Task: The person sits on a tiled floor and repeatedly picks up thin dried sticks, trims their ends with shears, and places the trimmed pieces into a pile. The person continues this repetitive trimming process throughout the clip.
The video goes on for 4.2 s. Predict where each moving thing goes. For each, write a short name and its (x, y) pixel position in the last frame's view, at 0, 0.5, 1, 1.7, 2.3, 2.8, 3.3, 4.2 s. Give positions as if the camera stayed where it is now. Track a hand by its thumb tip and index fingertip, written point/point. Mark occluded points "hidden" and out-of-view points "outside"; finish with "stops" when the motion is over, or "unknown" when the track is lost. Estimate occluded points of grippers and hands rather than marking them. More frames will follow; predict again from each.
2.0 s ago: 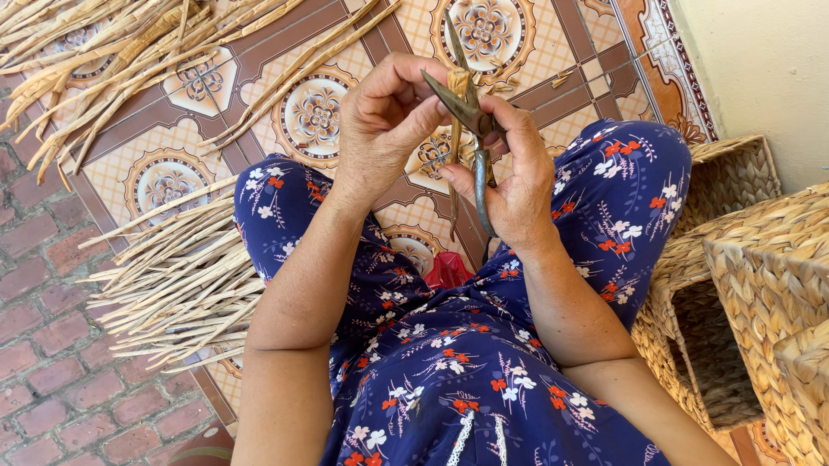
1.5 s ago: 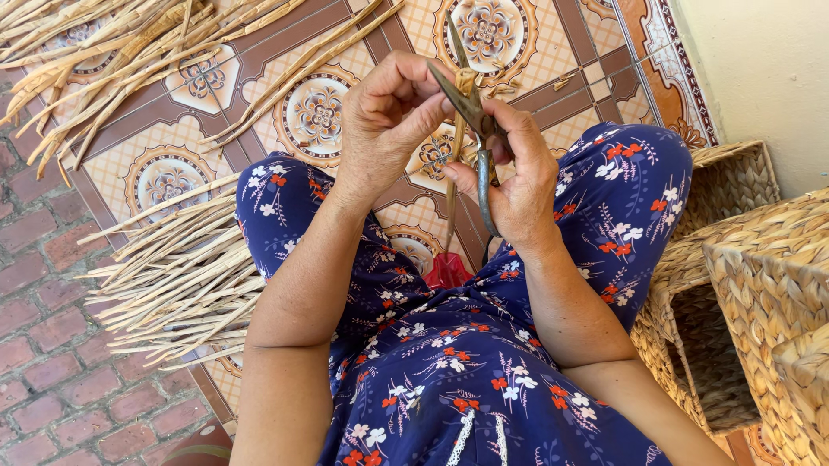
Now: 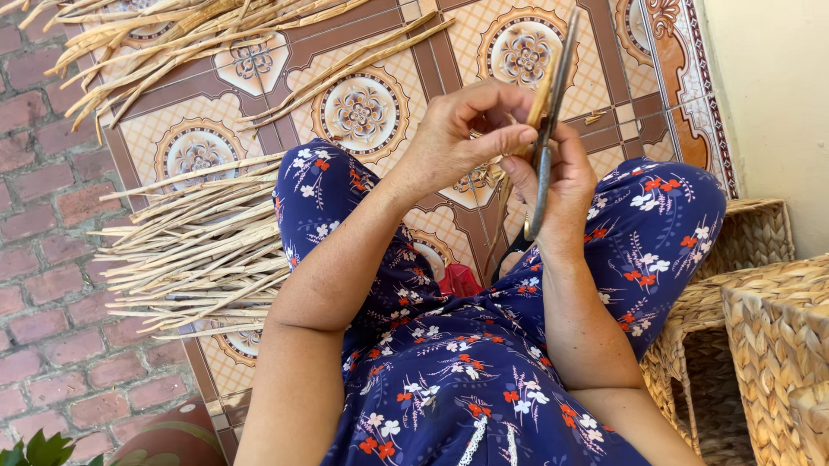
metal shears: (545, 132) (571, 122) (580, 124) (540, 105) (538, 111) (553, 89) (527, 119) (489, 142)
thin dried stick: (535, 114) (471, 87) hidden hidden hidden hidden hidden hidden
thin dried stick: (337, 67) (337, 67) (337, 67) (337, 67) (356, 49) outside (548, 93) (460, 54)
left hand: (526, 136)/(530, 108) (466, 70)/(455, 60) unknown
right hand: (502, 158)/(530, 125) (529, 146)/(555, 113) (536, 150)/(560, 125) (506, 134)/(525, 109) (509, 139)/(525, 112) (518, 122)/(537, 92) (493, 167)/(509, 125) (463, 189)/(491, 124)

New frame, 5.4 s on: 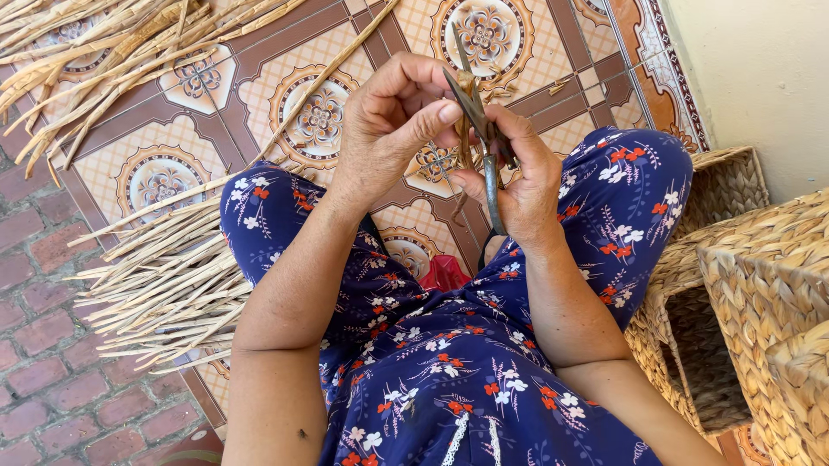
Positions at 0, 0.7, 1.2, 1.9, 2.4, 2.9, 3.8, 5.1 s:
metal shears: (483, 128) (480, 131) (477, 130) (498, 105) (498, 98) (532, 89) (499, 96) (469, 123)
thin dried stick: (465, 136) (461, 143) (459, 146) (455, 112) (403, 142) hidden hidden hidden
thin dried stick: (324, 76) (324, 76) (324, 76) (324, 76) (324, 76) (324, 76) (354, 82) (458, 106)
left hand: (450, 109)/(446, 88) (447, 107)/(448, 93) (450, 100)/(450, 91) (460, 78)/(461, 69) (417, 73)/(418, 54) (149, 203)/(146, 213) (316, 126)/(303, 122) (451, 69)/(459, 29)
right hand: (448, 175)/(488, 110) (440, 182)/(483, 111) (443, 179)/(483, 113) (459, 142)/(491, 92) (465, 131)/(487, 95) (492, 126)/(518, 93) (468, 127)/(490, 94) (440, 157)/(460, 108)

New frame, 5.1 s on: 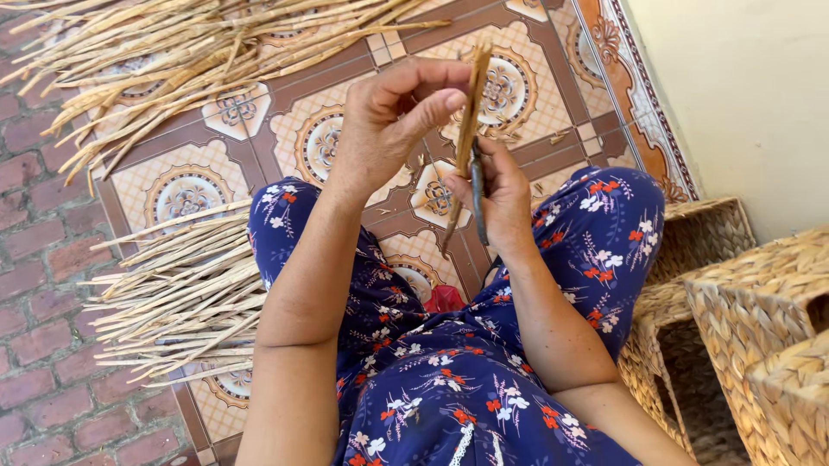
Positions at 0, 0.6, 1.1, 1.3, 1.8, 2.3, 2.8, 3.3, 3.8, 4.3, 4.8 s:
metal shears: (475, 153) (471, 145) (489, 145) (494, 147) (487, 156) (487, 157) (488, 160) (489, 143) (501, 130) (506, 128) (520, 97)
thin dried stick: (466, 136) (440, 133) (455, 159) (455, 154) (461, 169) (463, 173) (461, 180) (457, 146) (405, 125) (26, 186) hidden
left hand: (462, 97)/(469, 68) (426, 100)/(440, 78) (461, 129)/(455, 99) (455, 121)/(454, 101) (460, 136)/(461, 120) (462, 136)/(457, 129) (464, 134)/(463, 122) (446, 113)/(446, 102) (380, 97)/(389, 86) (192, 146)/(184, 132) (270, 103)/(244, 63)
right hand: (448, 181)/(468, 140) (441, 180)/(465, 134) (450, 181)/(472, 145) (452, 178)/(478, 141) (448, 199)/(492, 142) (447, 197)/(493, 146) (452, 196)/(489, 145) (456, 175)/(473, 143) (470, 151)/(483, 123) (476, 144)/(487, 118) (490, 123)/(497, 91)

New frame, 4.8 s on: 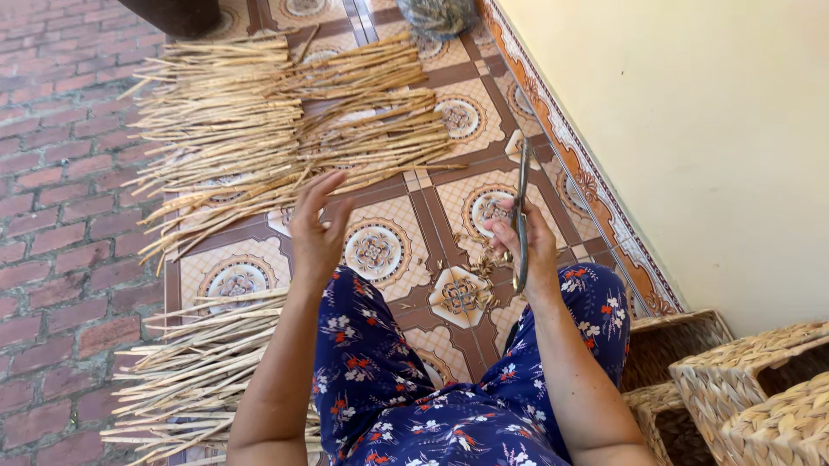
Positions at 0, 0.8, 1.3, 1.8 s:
metal shears: (519, 210) (516, 178) (482, 182) (462, 209)
left hand: (352, 201)/(342, 176) (452, 181)/(454, 161) (445, 161)/(445, 153) (438, 220)/(436, 218)
right hand: (499, 225)/(504, 206) (501, 205)/(508, 180) (465, 192)/(470, 182) (444, 218)/(457, 204)

